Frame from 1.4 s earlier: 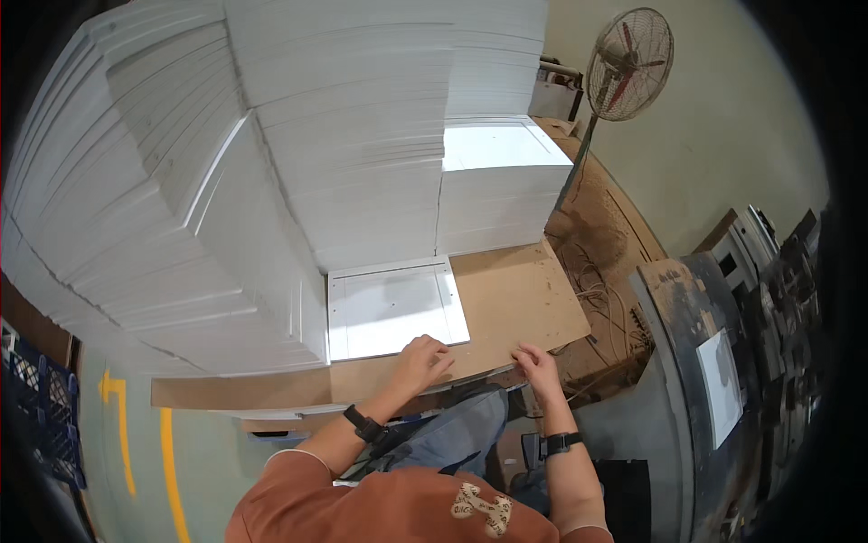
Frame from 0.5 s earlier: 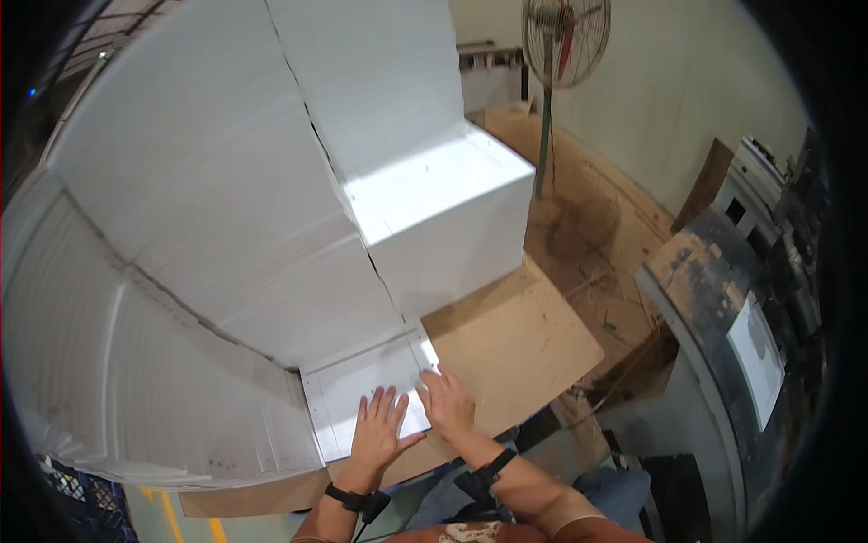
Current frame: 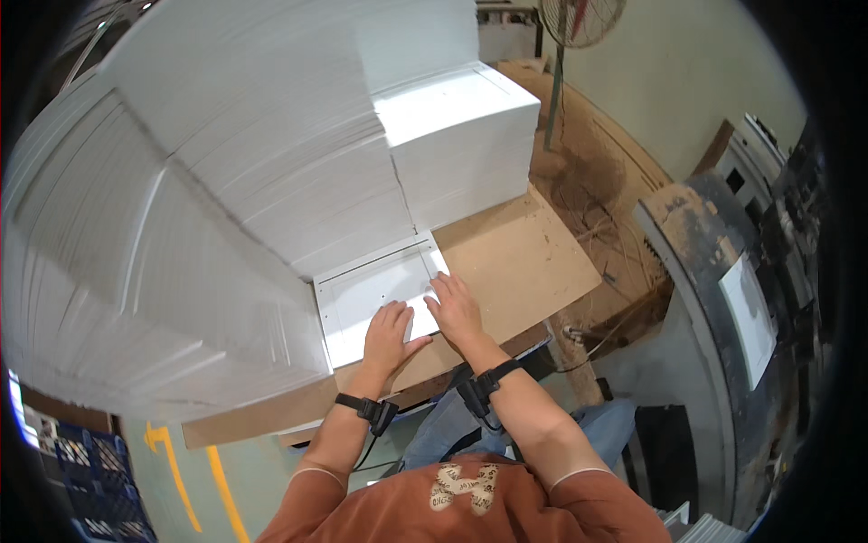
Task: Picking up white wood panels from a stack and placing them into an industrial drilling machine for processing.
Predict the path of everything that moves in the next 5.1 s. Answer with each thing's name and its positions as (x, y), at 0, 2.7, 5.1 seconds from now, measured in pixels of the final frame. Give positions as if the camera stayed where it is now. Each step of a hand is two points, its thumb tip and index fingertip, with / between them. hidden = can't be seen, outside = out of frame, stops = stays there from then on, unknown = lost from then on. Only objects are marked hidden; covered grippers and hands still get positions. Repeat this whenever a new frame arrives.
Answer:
white wood panel: (749, 319) (734, 339) (531, 302)
white wood panel: hidden (788, 355) (756, 317)
left hand: (427, 339)/(410, 308) (706, 376)/(722, 341) (740, 355)/(744, 327)
right hand: (437, 301)/(444, 286) (790, 408)/(795, 392) unknown

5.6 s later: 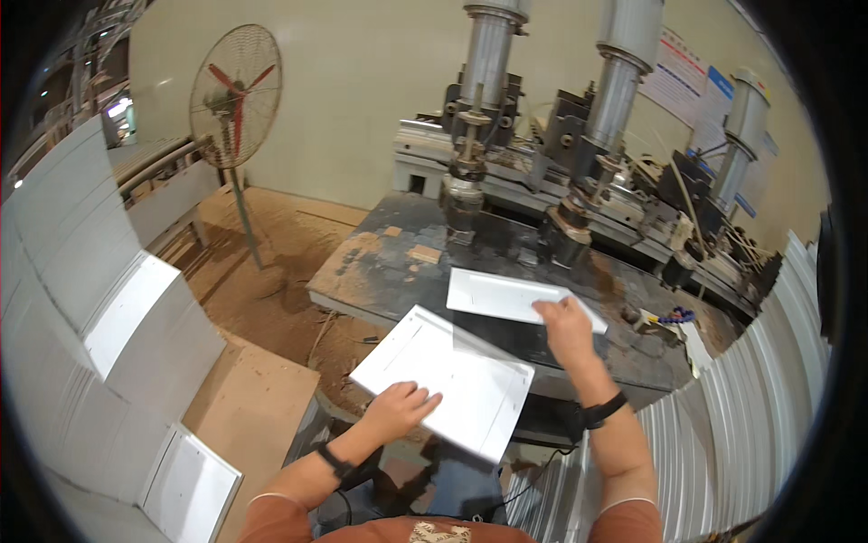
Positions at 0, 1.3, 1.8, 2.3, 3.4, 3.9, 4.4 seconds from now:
white wood panel: (445, 381) (193, 483) (187, 492) (190, 489) (190, 489) hidden hidden
white wood panel: (522, 300) (489, 283) (489, 283) (489, 283) (233, 479) (202, 495) (198, 462)
white wood panel: hidden hidden hidden (741, 222) (487, 281) stops
left hand: (420, 411)/(437, 397) (226, 522)/(188, 498) (229, 527)/(191, 506) (402, 407)/(397, 381) (253, 513)/(246, 488) (229, 521)/(189, 500) (498, 337)/(498, 316)

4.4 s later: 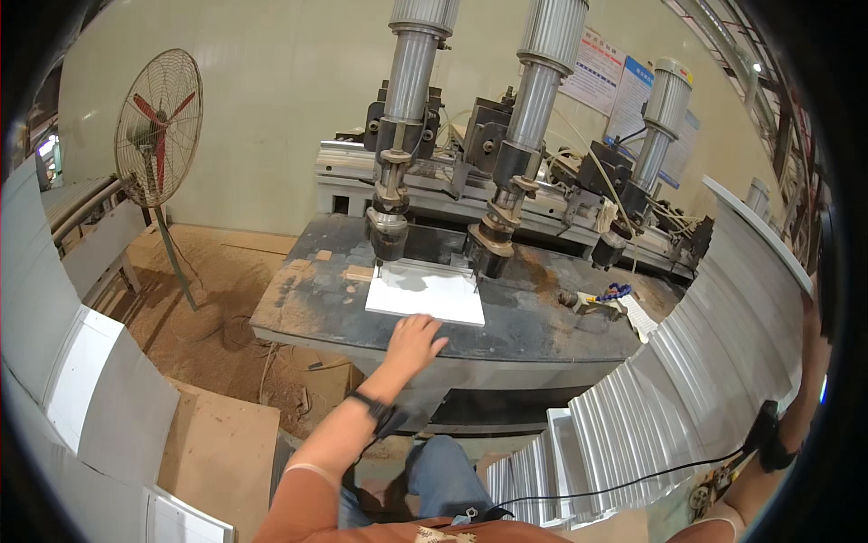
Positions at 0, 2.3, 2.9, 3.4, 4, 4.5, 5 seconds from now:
white wood panel: (762, 231) (430, 293) (387, 411) outside (195, 530) stops
white wood panel: hidden (738, 226) (439, 304) (417, 288) (416, 301) (425, 292) (384, 415)
white wood panel: hidden hidden hidden hidden hidden (722, 243) (440, 309)
left hand: (445, 343)/(440, 323) (434, 354)/(428, 330) (358, 453)/(372, 436) outside (282, 515)/(263, 505) (447, 321)/(430, 303) (360, 453)/(375, 436)
right hand: (804, 301)/(811, 288) (780, 297)/(782, 267) (481, 340)/(484, 318) (454, 309)/(459, 292) unknown

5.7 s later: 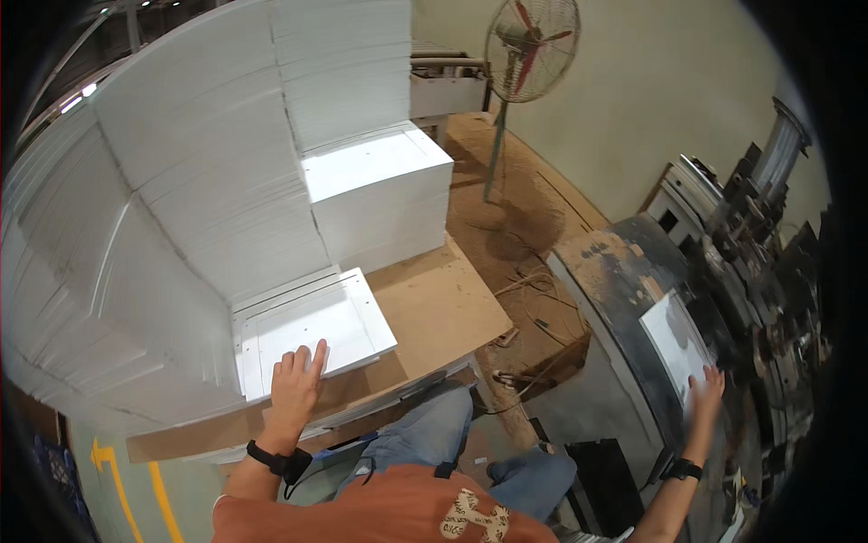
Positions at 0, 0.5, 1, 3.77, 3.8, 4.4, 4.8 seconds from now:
white wood panel: (315, 334) (313, 345) (356, 317) hidden hidden hidden hidden
white wood panel: hidden hidden hidden (593, 401) (580, 401) (300, 332) (313, 333)
white wood panel: hidden hidden hidden (691, 374) (688, 370) (678, 343) (695, 346)
left hand: (316, 378)/(322, 347) (306, 380)/(288, 338) (659, 395)/(672, 372) (571, 406)/(588, 403) (552, 406)/(572, 403) (294, 377)/(295, 352) (361, 374)/(350, 339)

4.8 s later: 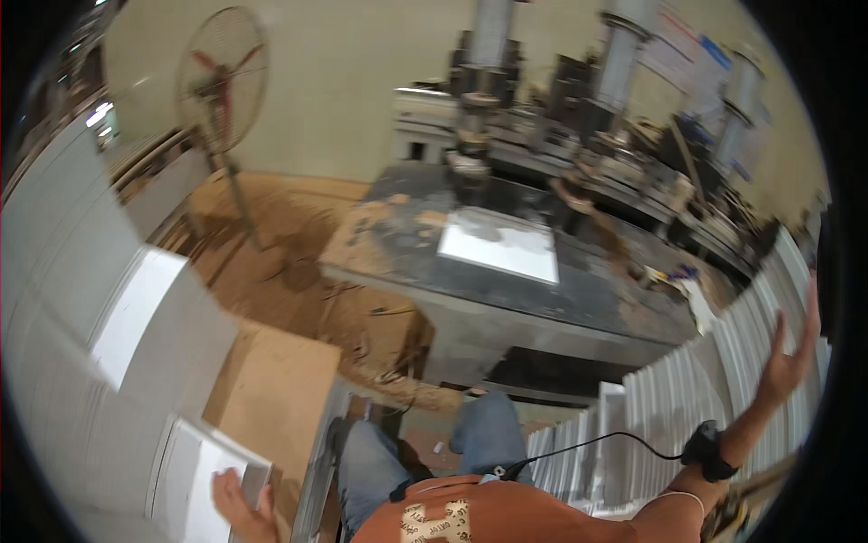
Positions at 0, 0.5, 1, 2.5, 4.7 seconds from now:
white wood panel: (214, 489) (209, 437) (209, 437) hidden hidden
white wood panel: (499, 244) (505, 242) (475, 337) (213, 444) hidden
white wood panel: hidden (795, 273) (530, 257) (229, 477) (229, 477)
white wood panel: hidden hidden hidden (806, 299) (512, 240)
left hand: (272, 489)/(236, 472) (514, 278)/(504, 255) (443, 370)/(456, 359) (509, 295)/(508, 270) (499, 291)/(497, 264)

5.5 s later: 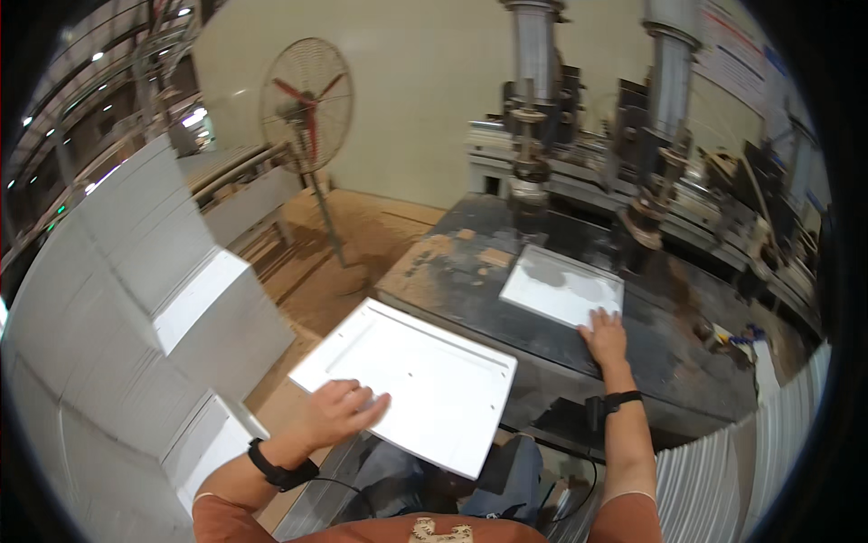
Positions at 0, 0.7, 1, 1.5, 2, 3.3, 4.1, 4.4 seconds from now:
white wood panel: (407, 383) (193, 293) (189, 296) (196, 294) (196, 294) hidden hidden hidden
white wood panel: (564, 288) (547, 292) (547, 292) (557, 288) (504, 377) (192, 291) stops
white wood panel: hidden hidden hidden hidden (569, 307) (553, 288) (455, 379) (288, 324)
white wood panel: hidden hidden hidden hidden hidden hidden (569, 301) (556, 286)
left hand: (364, 411)/(386, 398) (212, 309)/(194, 298) (250, 303)/(230, 276) (564, 333)/(558, 301) (472, 406)/(485, 398) (483, 350)/(490, 314) (418, 397)/(440, 387) (278, 367)/(292, 348)
right hand: (578, 332)/(594, 313) (696, 338)/(711, 304) unknown

